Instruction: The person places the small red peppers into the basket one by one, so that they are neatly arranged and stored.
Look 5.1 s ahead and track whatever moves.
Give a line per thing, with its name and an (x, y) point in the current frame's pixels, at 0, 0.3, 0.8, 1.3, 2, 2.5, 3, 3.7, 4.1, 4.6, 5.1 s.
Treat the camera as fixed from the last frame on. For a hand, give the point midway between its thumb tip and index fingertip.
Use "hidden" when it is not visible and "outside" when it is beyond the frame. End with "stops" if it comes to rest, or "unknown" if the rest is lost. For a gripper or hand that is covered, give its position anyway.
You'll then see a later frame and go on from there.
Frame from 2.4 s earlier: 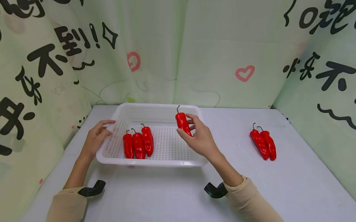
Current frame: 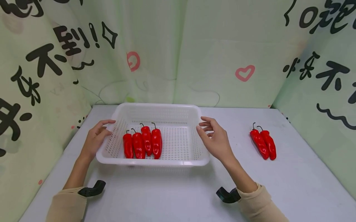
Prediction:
small red pepper: (260, 143) (260, 143) (260, 143) (260, 143) (260, 143) (257, 138) (256, 141) (252, 142) (251, 140) (247, 136) (240, 130)
right hand: (204, 123) (212, 125) (223, 131) (238, 132) (252, 132) (258, 133) (259, 138) (254, 140) (254, 140) (249, 136) (243, 130)

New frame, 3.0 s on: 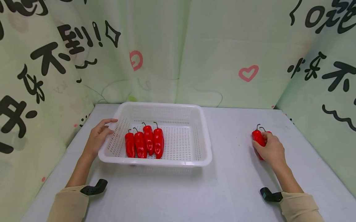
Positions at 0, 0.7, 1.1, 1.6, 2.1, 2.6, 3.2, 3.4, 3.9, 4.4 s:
small red pepper: (259, 142) (255, 143) (254, 142) (250, 137) (243, 131) (234, 125) (218, 124) (212, 123) (195, 125) (185, 126)
right hand: (262, 139) (257, 141) (257, 141) (252, 136) (246, 130) (236, 126) (221, 122) (215, 122) (198, 124) (188, 126)

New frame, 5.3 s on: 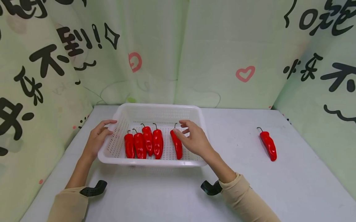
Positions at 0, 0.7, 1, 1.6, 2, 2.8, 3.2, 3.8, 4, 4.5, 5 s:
small red pepper: (269, 146) (269, 146) (269, 146) (269, 146) (269, 146) (269, 146) (269, 146) (269, 146) (269, 146) (264, 138) (266, 139)
right hand: (181, 127) (186, 126) (192, 126) (206, 126) (213, 127) (235, 130) (242, 132) (253, 131) (258, 131) (264, 133) (268, 137)

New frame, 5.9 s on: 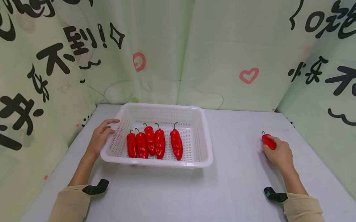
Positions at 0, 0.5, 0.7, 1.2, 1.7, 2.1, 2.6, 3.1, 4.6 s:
small red pepper: (270, 142) (271, 140) (271, 139) (267, 136) (262, 133) (258, 131) (252, 130) (243, 128) (209, 130)
right hand: (270, 141) (271, 138) (271, 137) (266, 134) (261, 132) (258, 130) (251, 128) (242, 127) (209, 130)

